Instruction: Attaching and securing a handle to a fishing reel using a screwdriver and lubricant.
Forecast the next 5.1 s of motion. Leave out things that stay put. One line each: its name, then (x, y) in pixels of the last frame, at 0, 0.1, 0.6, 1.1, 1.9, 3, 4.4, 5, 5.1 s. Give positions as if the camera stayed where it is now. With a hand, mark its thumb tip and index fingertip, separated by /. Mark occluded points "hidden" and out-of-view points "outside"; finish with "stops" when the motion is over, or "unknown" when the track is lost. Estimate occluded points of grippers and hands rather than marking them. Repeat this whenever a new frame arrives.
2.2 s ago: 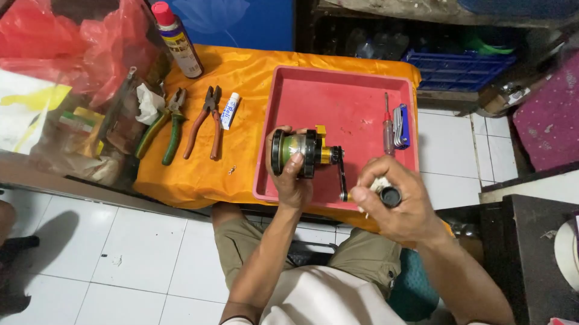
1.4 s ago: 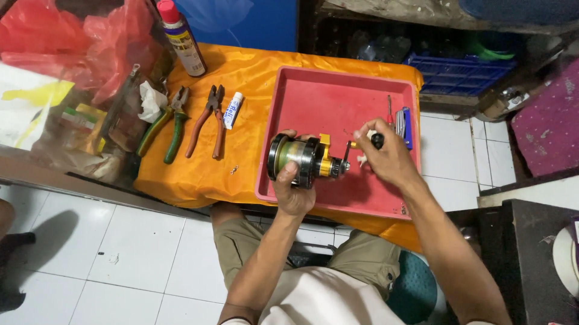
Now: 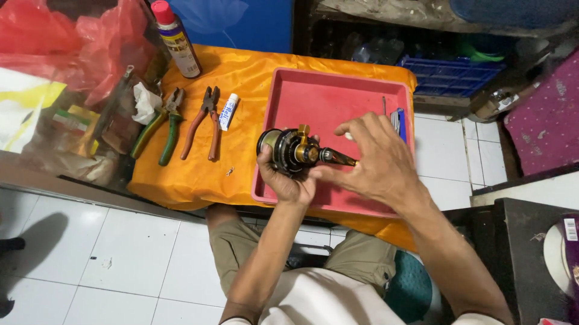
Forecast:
black and gold fishing reel with crank handle: (291, 152) (296, 153) (299, 157) (300, 151) (311, 159) (319, 166) (314, 147) (321, 146) (320, 143)
small crumpled white tissue: (349, 136) (330, 138) (325, 150) (319, 162) hidden (421, 117) (365, 106) stops
left hand: (265, 140)/(284, 135) (275, 147)/(290, 131) (282, 157)/(290, 133) (276, 141)/(295, 132) (291, 152)/(308, 137) (295, 160)/(308, 138) (309, 125)/(315, 134) (316, 129)/(309, 129) (317, 128)/(310, 127)
right hand: (314, 176)/(339, 135) (296, 181)/(324, 137) (292, 182)/(318, 149) (292, 187)/(303, 164) (314, 224)/(315, 201) (378, 113)/(393, 95) (344, 107)/(359, 100) (352, 110)/(360, 98) (356, 107)/(359, 95)

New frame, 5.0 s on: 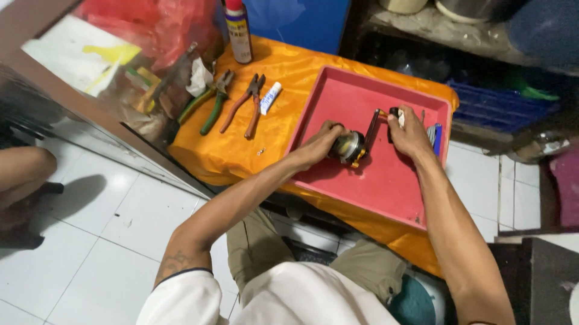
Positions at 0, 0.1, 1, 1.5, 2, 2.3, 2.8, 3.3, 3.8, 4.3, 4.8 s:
small crumpled white tissue: (401, 117) (401, 116) (381, 145) (379, 140) (369, 139) (368, 130) (370, 134) (368, 133) (370, 133) hidden hidden
left hand: (351, 128)/(342, 129) (352, 126)/(344, 127) (349, 124)/(349, 120) (357, 153)/(344, 115) (338, 174)/(350, 127) stops
right hand: (389, 118)/(398, 109) (393, 116)/(398, 106) (363, 141)/(362, 136) (361, 139)/(361, 133) (346, 147)/(353, 134) (355, 124)/(365, 140) (358, 130)/(359, 139) (357, 131)/(354, 126) (356, 131)/(354, 124) (344, 154)/(349, 140) (353, 137)/(350, 141)

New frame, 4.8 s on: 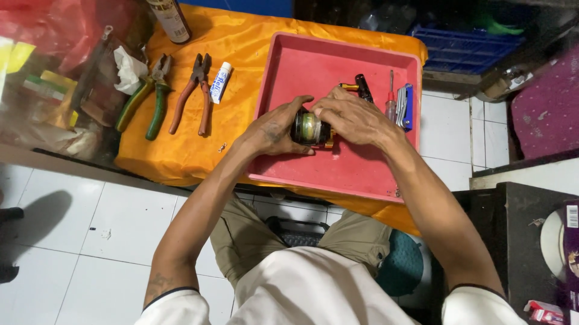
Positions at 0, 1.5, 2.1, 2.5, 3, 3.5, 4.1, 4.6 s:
left hand: (309, 158)/(312, 100) (316, 148)/(316, 103) (315, 148)/(313, 114) (315, 147)/(313, 115) (314, 143)/(316, 113) (312, 143)/(316, 114) (311, 147)/(316, 111) (312, 143)/(314, 108)
right hand: (317, 114)/(316, 118) (319, 133)/(317, 117) (316, 124)/(315, 118) stops

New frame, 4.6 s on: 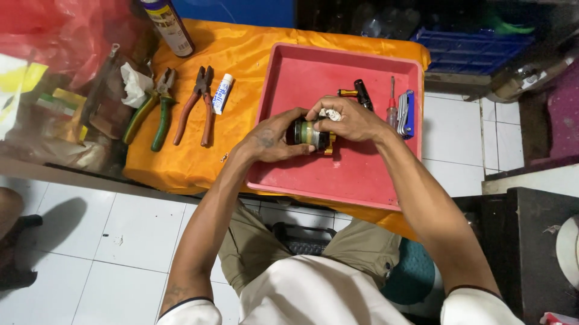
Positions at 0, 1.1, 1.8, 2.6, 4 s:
black and gold fishing reel with crank handle: (313, 135) (317, 119) (319, 121) stops
small crumpled white tissue: (330, 114) (328, 106) (333, 99) stops
left hand: (311, 152)/(313, 117) (313, 147)/(317, 102) (317, 137)/(317, 102) (315, 135)/(316, 105) (310, 121)/(313, 107)
right hand: (315, 130)/(312, 121) (312, 134)/(313, 105) (325, 101)/(317, 101) stops

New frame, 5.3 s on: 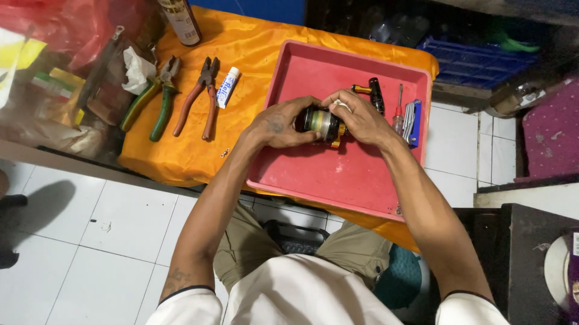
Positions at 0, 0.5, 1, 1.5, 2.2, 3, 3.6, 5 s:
small crumpled white tissue: (342, 105) (342, 107) (343, 109) (343, 110) (343, 111) (342, 110) (343, 111) (333, 115)
left hand: (317, 137)/(321, 107) (317, 139)/(318, 110) (321, 140)/(319, 113) (322, 136)/(317, 115) (319, 128)/(318, 116) (320, 138)/(319, 116) (316, 148)/(317, 115) (315, 161)/(318, 112)
right hand: (330, 108)/(324, 107) (331, 108)/(328, 112) (329, 110)/(327, 114) (328, 112)/(326, 115) (327, 112)/(324, 114) (326, 112)/(323, 114) (327, 116)/(322, 116) (315, 150)/(317, 111)

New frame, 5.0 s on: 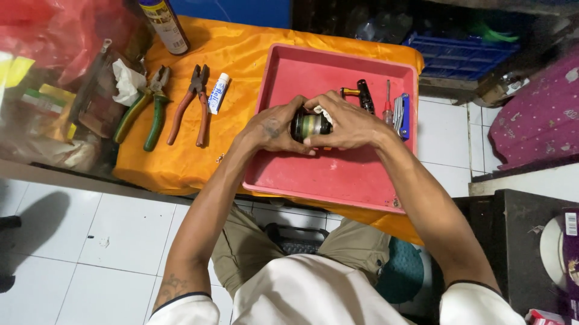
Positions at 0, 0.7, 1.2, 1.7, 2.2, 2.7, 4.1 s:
black and gold fishing reel with crank handle: (316, 125) (313, 129) (312, 129) (311, 127) (313, 127) (316, 127) (316, 106)
small crumpled white tissue: (324, 113) (323, 111) (321, 113) (322, 111) (325, 113) (341, 99) (367, 64)
left hand: (309, 159)/(309, 111) (310, 159)/(311, 109) (313, 159)/(311, 109) (313, 156)/(309, 109) (314, 156)/(313, 107) (314, 153)/(313, 111) (310, 129)/(316, 91)
right hand: (308, 149)/(308, 110) (310, 125)/(309, 112) (311, 128)/(307, 112) (313, 128)/(306, 109) (311, 128)/(309, 112) (328, 105)/(323, 96) (355, 54)/(347, 56)

